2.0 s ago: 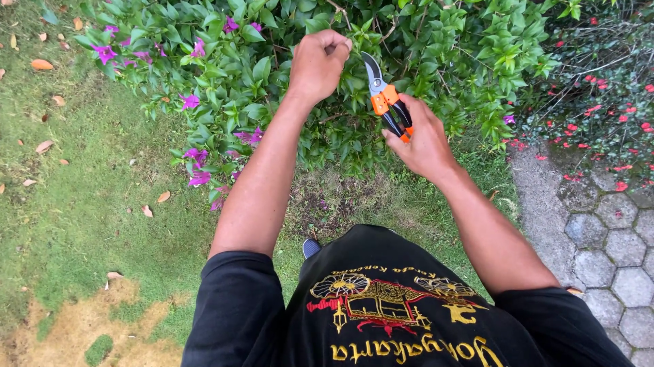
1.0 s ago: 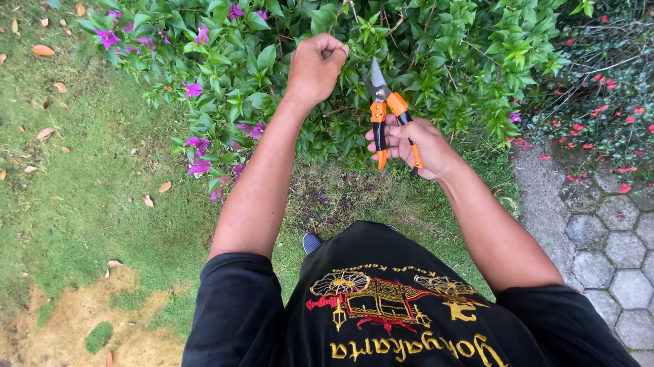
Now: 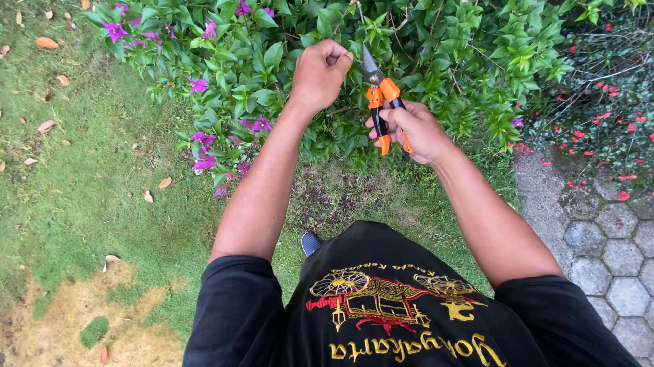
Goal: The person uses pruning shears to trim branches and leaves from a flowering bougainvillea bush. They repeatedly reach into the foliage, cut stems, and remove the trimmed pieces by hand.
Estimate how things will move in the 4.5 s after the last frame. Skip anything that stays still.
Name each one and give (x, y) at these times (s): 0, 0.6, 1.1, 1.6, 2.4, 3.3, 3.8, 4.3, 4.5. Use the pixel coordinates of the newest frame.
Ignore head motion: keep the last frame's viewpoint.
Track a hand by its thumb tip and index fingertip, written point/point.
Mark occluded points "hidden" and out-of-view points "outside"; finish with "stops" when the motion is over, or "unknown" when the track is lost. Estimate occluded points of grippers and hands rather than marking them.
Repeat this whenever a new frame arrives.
orange and black pruning shears: (382, 92) (384, 97) (404, 105) (397, 123) (358, 137) (357, 122) (348, 116) (355, 111) (363, 110)
bougainvillea sprig with purple flowers: (257, 124) (257, 124) (257, 124) (257, 124) (280, 145) (285, 131) (295, 127) stops
left hand: (349, 59)/(349, 67) (347, 65)/(348, 72) (360, 120)/(356, 118) (335, 138)/(324, 133) (290, 140)/(289, 134) (290, 123)/(286, 113) (299, 122)/(294, 111) stops
right hand: (383, 115)/(373, 114) (383, 117)/(376, 116) (399, 129)/(392, 127) (396, 156)/(385, 140) (361, 169)/(350, 158) (353, 149)/(352, 148) (343, 139)/(343, 141) (353, 132)/(351, 133) (361, 132)/(358, 130)

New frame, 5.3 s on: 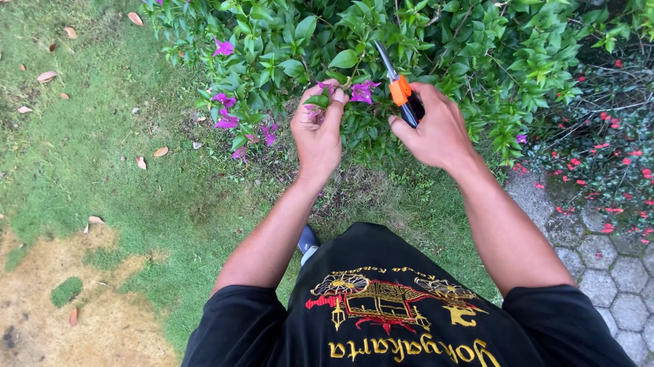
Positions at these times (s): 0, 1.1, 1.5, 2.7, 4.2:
orange and black pruning shears: (400, 90) (397, 82) (402, 81) (407, 104) (413, 94)
bougainvillea sprig with purple flowers: (344, 90) (350, 96) (350, 95) (347, 108) (364, 121)
left hand: (340, 97)/(338, 83) (345, 102)/(344, 89) (345, 104)/(344, 90) (340, 120)/(340, 103) (354, 135)/(354, 112)
right hand: (397, 123)/(410, 90) (399, 110)/(412, 81) (405, 106)/(411, 89) (413, 135)/(424, 89) (428, 118)/(440, 85)

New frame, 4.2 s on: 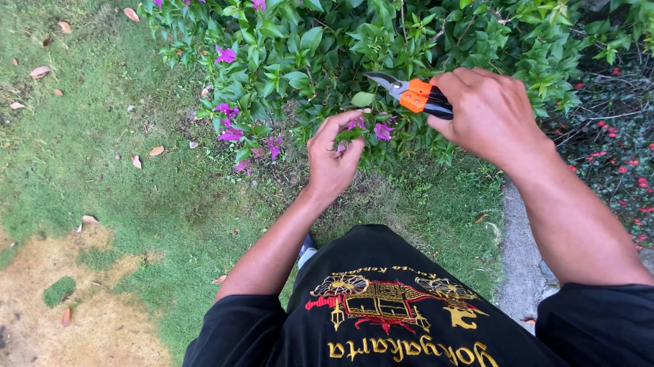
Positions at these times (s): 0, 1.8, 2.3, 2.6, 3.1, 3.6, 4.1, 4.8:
orange and black pruning shears: (415, 96) (422, 89) (429, 80) (425, 80) (424, 118) (454, 141) (441, 154) (431, 138)
bougainvillea sprig with purple flowers: (366, 122) hidden hidden hidden outside (445, 74) (379, 142) (379, 142)
right hand: (430, 119)/(442, 87) (412, 112)/(410, 111) (420, 95)/(415, 99) (417, 94)/(414, 102) (415, 134)/(410, 131) (441, 162)/(441, 161) (430, 182)/(423, 160) (418, 166)/(418, 140)

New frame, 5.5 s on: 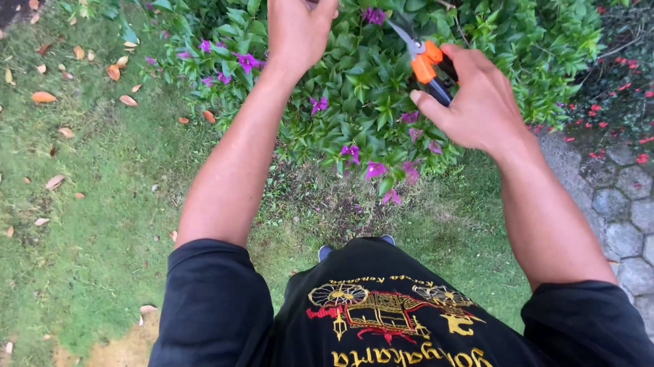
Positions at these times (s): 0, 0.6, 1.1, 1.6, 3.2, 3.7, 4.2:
orange and black pruning shears: (426, 62) (405, 39) (404, 42) (410, 37) (429, 48) (415, 37) (406, 30)
left hand: outside/(330, 4) outside outside outside outside unknown
right hand: (418, 94)/(445, 44) (405, 72)/(425, 16) (407, 72)/(418, 31) (411, 65)/(430, 24) (425, 75)/(441, 42) (413, 66)/(436, 18) (403, 60)/(423, 15)

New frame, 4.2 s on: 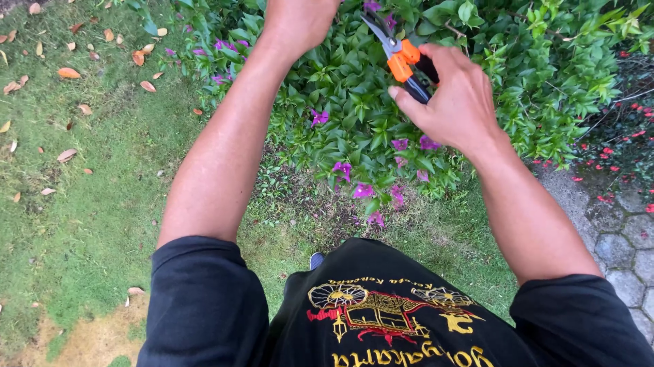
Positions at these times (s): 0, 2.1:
orange and black pruning shears: (403, 60) (414, 89)
right hand: (396, 89)/(420, 47) (410, 112)/(420, 114)

